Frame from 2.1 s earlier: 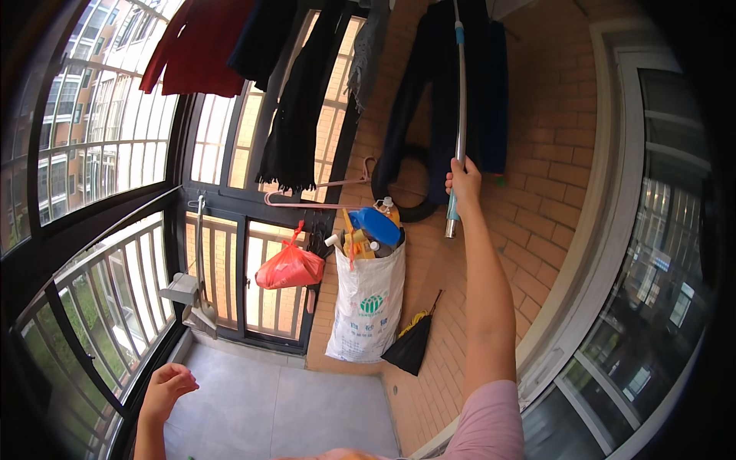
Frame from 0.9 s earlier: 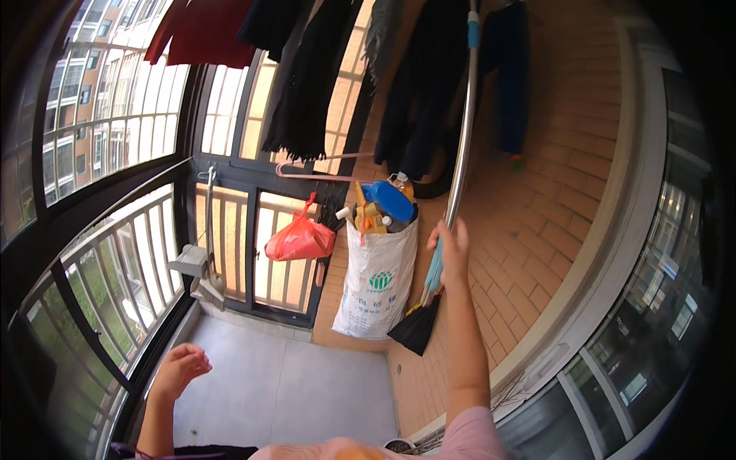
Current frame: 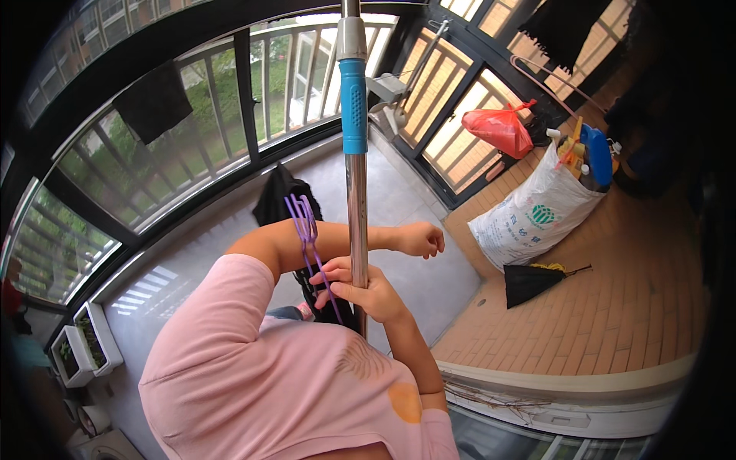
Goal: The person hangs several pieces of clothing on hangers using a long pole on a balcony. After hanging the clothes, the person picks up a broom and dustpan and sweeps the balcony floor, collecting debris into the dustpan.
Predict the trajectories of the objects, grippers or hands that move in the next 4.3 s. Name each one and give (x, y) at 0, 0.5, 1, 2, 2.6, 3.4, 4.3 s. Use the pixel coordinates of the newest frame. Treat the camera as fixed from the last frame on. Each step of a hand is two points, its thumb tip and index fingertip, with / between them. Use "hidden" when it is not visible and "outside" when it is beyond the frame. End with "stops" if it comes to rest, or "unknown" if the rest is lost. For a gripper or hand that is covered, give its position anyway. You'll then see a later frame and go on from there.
metal clothes pole with blue grips: (354, 132) (337, 89) (376, 83) (417, 270) (334, 258) (336, 269) (363, 223)
black trousers on a purple hanger: (301, 207) (299, 247) (254, 205) (345, 124) (347, 96) (308, 84) (367, 27)
black printed T-shirt on a purple hanger: (316, 293) (287, 243) (264, 191) (256, 124) (225, 105) (222, 112) (211, 155)
left hand: (432, 251)/(436, 252) (375, 232)/(383, 235) (309, 148)/(316, 156) (293, 41)/(345, 12) outside (277, 1)/outside (300, 72)/(351, 102)
right hand: (336, 288)/(327, 274) (308, 222)/(305, 218) (295, 198)/(294, 192) (304, 336)/(322, 332) (285, 316)/(294, 307) (287, 321)/(288, 316) (315, 265)/(324, 256)

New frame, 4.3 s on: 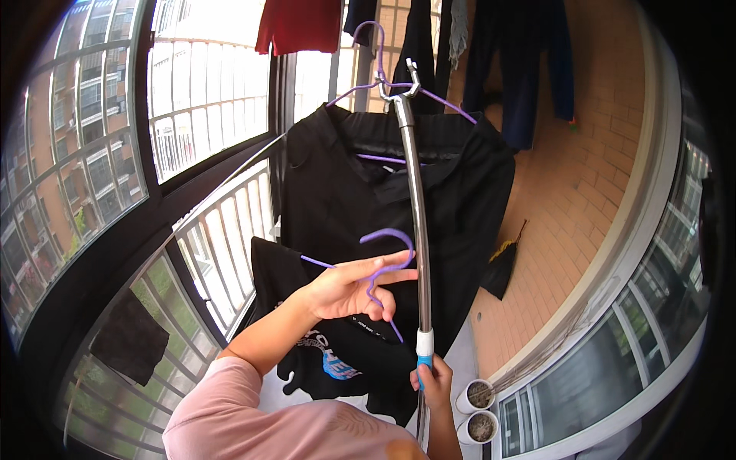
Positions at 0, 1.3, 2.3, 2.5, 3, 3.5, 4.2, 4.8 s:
metal clothes pole with blue grips: (424, 322) (382, 129) outside outside (273, 18) (267, 236) (368, 367) (381, 367)
black trousers on a purple hanger: (385, 207) (349, 91) (197, 21) (185, 42) (184, 124) stops
black printed T-shirt on a purple hanger: (333, 351) (331, 334) (222, 388) (223, 387) (203, 404) (214, 376) (282, 292) (305, 317)
left hand: (379, 259)/(409, 259) (300, 161)/(333, 158) (197, 349)/(204, 348) (201, 350)/(204, 357) (237, 354)/(243, 356) (218, 323)/(228, 320) (253, 197)/(277, 194) (289, 194)/(316, 199)
right hand: (421, 367)/(417, 360) (405, 359)/(397, 366) (297, 54)/(299, 77) (297, 69)/(298, 90) (291, 166)/(289, 179) (250, 292)/(253, 287) (355, 425)/(360, 418) (372, 418)/(384, 409)

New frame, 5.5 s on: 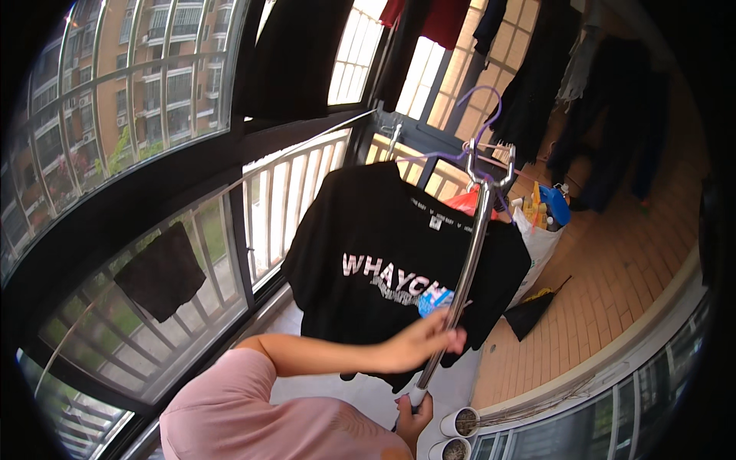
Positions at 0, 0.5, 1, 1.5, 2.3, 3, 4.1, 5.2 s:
metal clothes pole with blue grips: (437, 351) (479, 275) (580, 61) outside (379, 299) outside (538, 425) (533, 417)
black printed T-shirt on a purple hanger: (397, 276) (459, 144) outside outside (503, 109) hidden hidden hidden
left hand: (455, 333)/(465, 315) (534, 142)/(550, 136) (428, 340)/(440, 337) (301, 362)/(302, 358) (264, 385)/(266, 384) (306, 416)/(306, 415) (387, 422)/(383, 421) (398, 451)/(393, 450)
right hand: (401, 398)/(412, 389) (367, 417)/(368, 422) (510, 285)/(507, 286) (551, 117)/(549, 128) (367, 279)/(369, 297) outside (557, 416)/(552, 421) (549, 406)/(550, 408)

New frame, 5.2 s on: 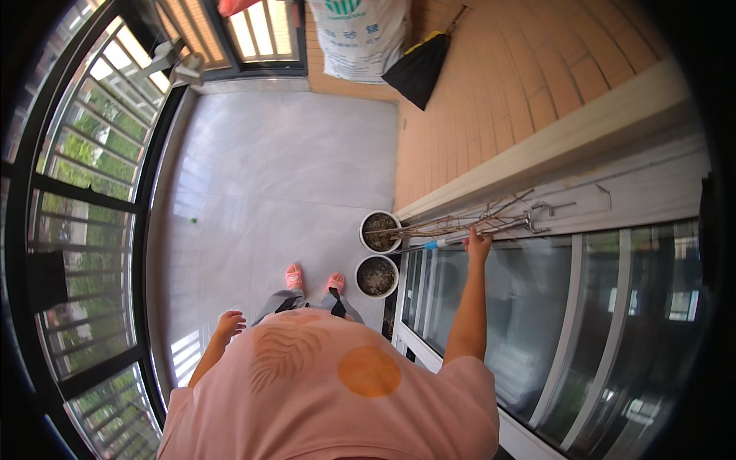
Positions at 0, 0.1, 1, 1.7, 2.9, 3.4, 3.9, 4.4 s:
metal clothes pole with blue grips: (451, 242) (450, 239) (435, 244) stops
left hand: (240, 315)/(242, 312) (240, 317)/(242, 314) (246, 345)/(247, 341) (211, 311)/(214, 309) (247, 265)/(247, 270) (243, 264)/(244, 270) (235, 253)/(241, 266) (252, 217)/(263, 223)
right hand: (472, 227)/(478, 229) (472, 228)/(477, 230) (296, 265)/(301, 269) (216, 203)/(218, 206) (197, 209)/(191, 210) (196, 218)/(193, 217) (207, 221)/(207, 219) (185, 226)/(184, 224)

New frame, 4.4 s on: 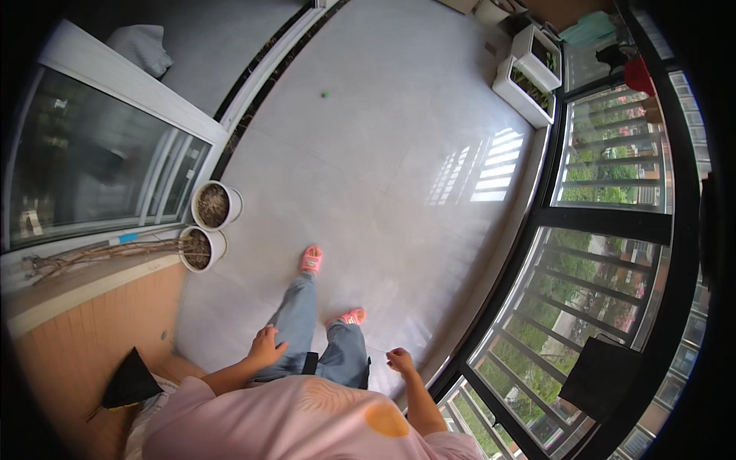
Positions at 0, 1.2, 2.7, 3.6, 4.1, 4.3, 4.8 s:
small green leaf: (323, 94) (323, 94) (323, 94) (323, 94) (327, 81) (362, 3) outside
left hand: (284, 343)/(275, 330) (294, 138)/(289, 141) outside (357, 86)/(354, 87) (329, 86)/(324, 87) (364, 12)/(359, 10) outside
right hand: (386, 352)/(388, 354) (472, 58)/(470, 61) outside (412, 7)/(412, 9) (392, 8)/(390, 9) outside outside

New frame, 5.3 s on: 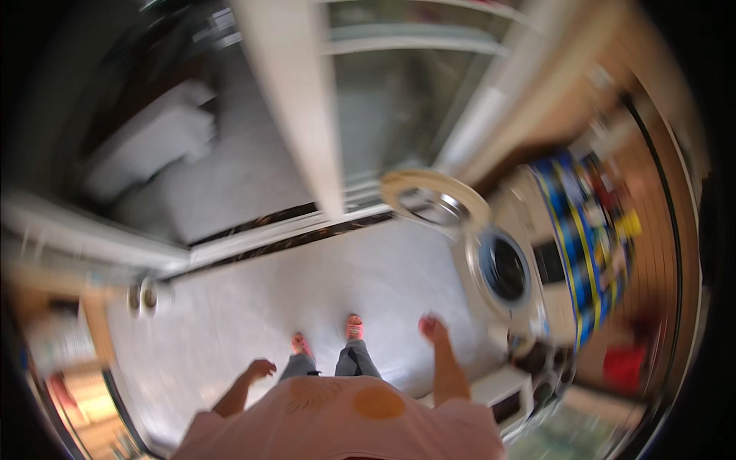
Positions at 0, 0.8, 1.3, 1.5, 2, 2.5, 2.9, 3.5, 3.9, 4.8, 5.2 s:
grey long-handled broom: hidden (129, 440) (129, 440) (129, 440) (129, 440) (129, 440) (129, 440) (97, 454) (94, 456) (99, 427) (98, 398)
grey long-handled dustpan: hidden (121, 440) (121, 440) (121, 440) (121, 440) (121, 440) (121, 440) (120, 437) (117, 440) (124, 413) (133, 415)
left hand: (270, 371)/(274, 373) outside (246, 458)/(244, 457) (236, 456)/(233, 455) (203, 447)/(205, 446) (150, 456)/(152, 454) (115, 455)/(116, 453) unknown
right hand: (426, 318)/(425, 317) (263, 300)/(264, 298) (220, 318)/(224, 316) (176, 316)/(176, 317) (136, 409)/(138, 408) (123, 361)/(125, 362) (99, 396)/(100, 396) (111, 410)/(112, 410) (108, 410)/(110, 410) (101, 421)/(103, 422) (99, 399)/(98, 399)

